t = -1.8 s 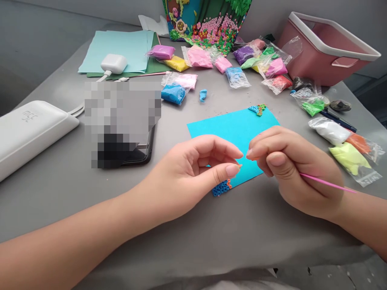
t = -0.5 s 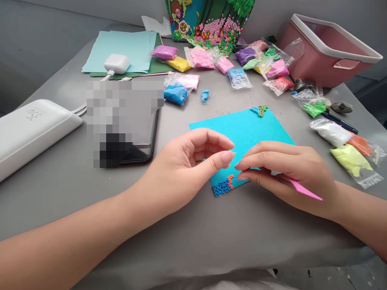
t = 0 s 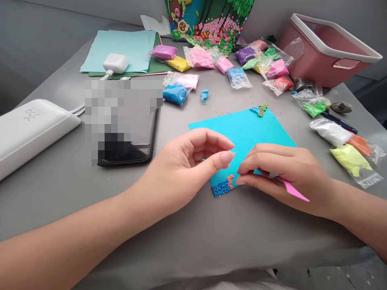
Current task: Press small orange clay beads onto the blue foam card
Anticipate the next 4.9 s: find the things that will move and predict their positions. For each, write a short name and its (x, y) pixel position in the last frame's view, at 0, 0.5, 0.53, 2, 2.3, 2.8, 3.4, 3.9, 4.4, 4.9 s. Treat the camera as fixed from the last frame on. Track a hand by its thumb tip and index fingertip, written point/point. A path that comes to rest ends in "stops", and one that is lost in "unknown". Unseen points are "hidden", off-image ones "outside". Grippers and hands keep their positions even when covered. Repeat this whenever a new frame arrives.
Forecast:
pink plastic sculpting tool: (282, 181) (279, 190) (278, 189) (279, 165) (279, 167) (276, 169) (324, 169) (312, 193) (306, 167) (288, 173)
left hand: (240, 162)/(234, 153) (237, 163)/(233, 153) (237, 163)/(233, 153) (240, 157)/(231, 152) (238, 156)/(231, 155) (238, 156)/(232, 155) (247, 166)/(236, 154) (250, 181)/(243, 159) (250, 165)/(238, 158) (243, 166)/(234, 153)
right hand: (241, 179)/(241, 180) (242, 180)/(228, 182) (241, 181)/(228, 182) (255, 170)/(254, 182) (259, 173)/(253, 186) (258, 176)/(250, 188) (276, 149)/(264, 158) (255, 170)/(245, 180) (263, 153)/(262, 163) (246, 168)/(243, 175)

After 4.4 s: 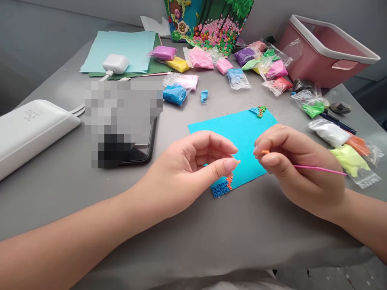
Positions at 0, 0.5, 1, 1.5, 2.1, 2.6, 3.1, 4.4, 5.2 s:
pink plastic sculpting tool: (302, 168) (285, 173) (280, 179) (275, 182) (270, 188) (267, 185) (268, 181) (274, 165) (302, 188)
small orange clay bead: (265, 151) hidden hidden hidden (229, 180) (229, 179) (228, 177) (229, 179) hidden
left hand: (247, 165)/(236, 158) (241, 166)/(232, 154) (241, 164)/(231, 154) (238, 168)/(231, 154) (234, 169)/(230, 155) (234, 168)/(230, 154) (237, 169)/(231, 158) (238, 165)/(230, 158) (245, 178)/(235, 158)
right hand: (260, 154)/(260, 163) (244, 168)/(241, 175) (240, 177)/(240, 179) (238, 181)/(241, 183) (246, 178)/(226, 184) (240, 179)/(232, 184) (242, 180)/(234, 182) (256, 170)/(252, 181) (243, 176)/(232, 172)

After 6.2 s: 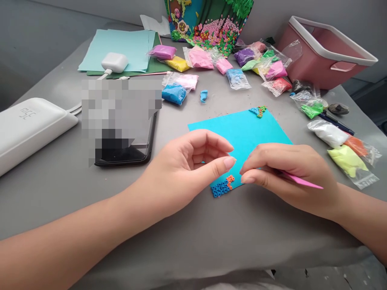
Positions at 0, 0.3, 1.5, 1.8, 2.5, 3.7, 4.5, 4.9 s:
pink plastic sculpting tool: (287, 176) (282, 178) (276, 193) (279, 189) (291, 173) (273, 163) (272, 167) (276, 148)
left hand: (235, 171)/(231, 155) (234, 171)/(230, 155) (237, 169)/(230, 158) (236, 172)/(230, 159) (237, 170)/(229, 160) (241, 168)/(229, 161) (241, 165)/(229, 160) (239, 171)/(232, 166)
right hand: (242, 175)/(243, 180) (240, 180)/(242, 184) (240, 186)/(226, 189) unknown

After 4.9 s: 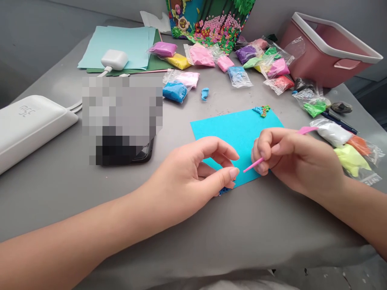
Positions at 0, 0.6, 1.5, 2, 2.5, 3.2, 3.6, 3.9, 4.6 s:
pink plastic sculpting tool: (280, 147) (313, 181) (311, 150) (308, 154) (291, 168) (293, 176) (281, 183) (278, 189) (266, 188)
orange clay lump: hidden hidden (241, 160) (235, 156) (229, 152) (230, 149) (229, 149) hidden hidden
small orange clay bead: hidden hidden (265, 143) hidden hidden hidden hidden (232, 185) (233, 184)
left hand: (242, 170)/(235, 164) (251, 171)/(238, 155) (249, 162)/(240, 158) (242, 150)/(245, 148) (247, 165)/(243, 147) (242, 140)/(233, 153) (242, 142)/(233, 154) (243, 141)/(233, 155) (243, 150)/(236, 157)
right hand: (268, 154)/(269, 163) (253, 169)/(237, 164) (272, 134)/(260, 144) (260, 143)/(263, 159) (247, 163)/(242, 172) (244, 179)/(247, 182) (243, 182)/(238, 186) (250, 181)/(231, 188) (246, 183)/(234, 189)

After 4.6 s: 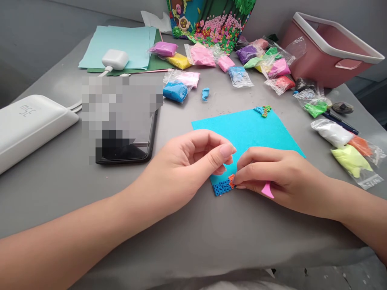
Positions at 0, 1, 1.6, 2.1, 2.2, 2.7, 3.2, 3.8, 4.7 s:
pink plastic sculpting tool: (267, 188) (288, 160) (313, 138) (283, 156) (282, 159) (277, 162) (277, 164) (322, 155) (321, 186)
orange clay lump: hidden (241, 161) (226, 152) (233, 165) (232, 165) (232, 166) (239, 175) (238, 164) (242, 167)
left hand: (244, 151)/(237, 158) (251, 160)/(243, 170) (238, 136)/(232, 151) (240, 151)/(239, 161) (241, 150)/(239, 160) (241, 150)/(239, 159) (246, 161)/(251, 171) (253, 172)/(242, 162) (252, 171)/(247, 161)
right hand: (247, 183)/(235, 189) (296, 114)/(263, 162) (294, 125)/(282, 153) (260, 166)/(261, 181) (261, 170)/(259, 184) (258, 169)/(255, 186) (256, 172)/(254, 188) (279, 148)/(258, 159) (263, 165)/(250, 171)

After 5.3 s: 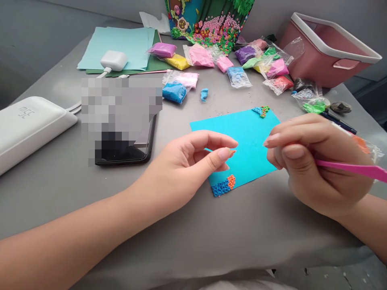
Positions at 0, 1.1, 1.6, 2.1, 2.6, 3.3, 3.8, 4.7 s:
pink plastic sculpting tool: (330, 164) (267, 179) (264, 186) (264, 186) (310, 163) (279, 163) (278, 165) (305, 202)
left hand: (240, 149)/(237, 149) (240, 144)/(229, 153) (239, 158)/(230, 156) (237, 159)/(229, 158) (248, 162)/(236, 167) (247, 157)/(235, 167) (244, 169)/(237, 170) (246, 182)/(240, 168)
right hand: (280, 150)/(268, 151) (243, 180)/(239, 181) (245, 182)/(234, 183) (245, 180)/(236, 186) (285, 157)/(251, 179) (252, 162)/(257, 183) (251, 162)/(253, 183) (251, 175)/(239, 181)

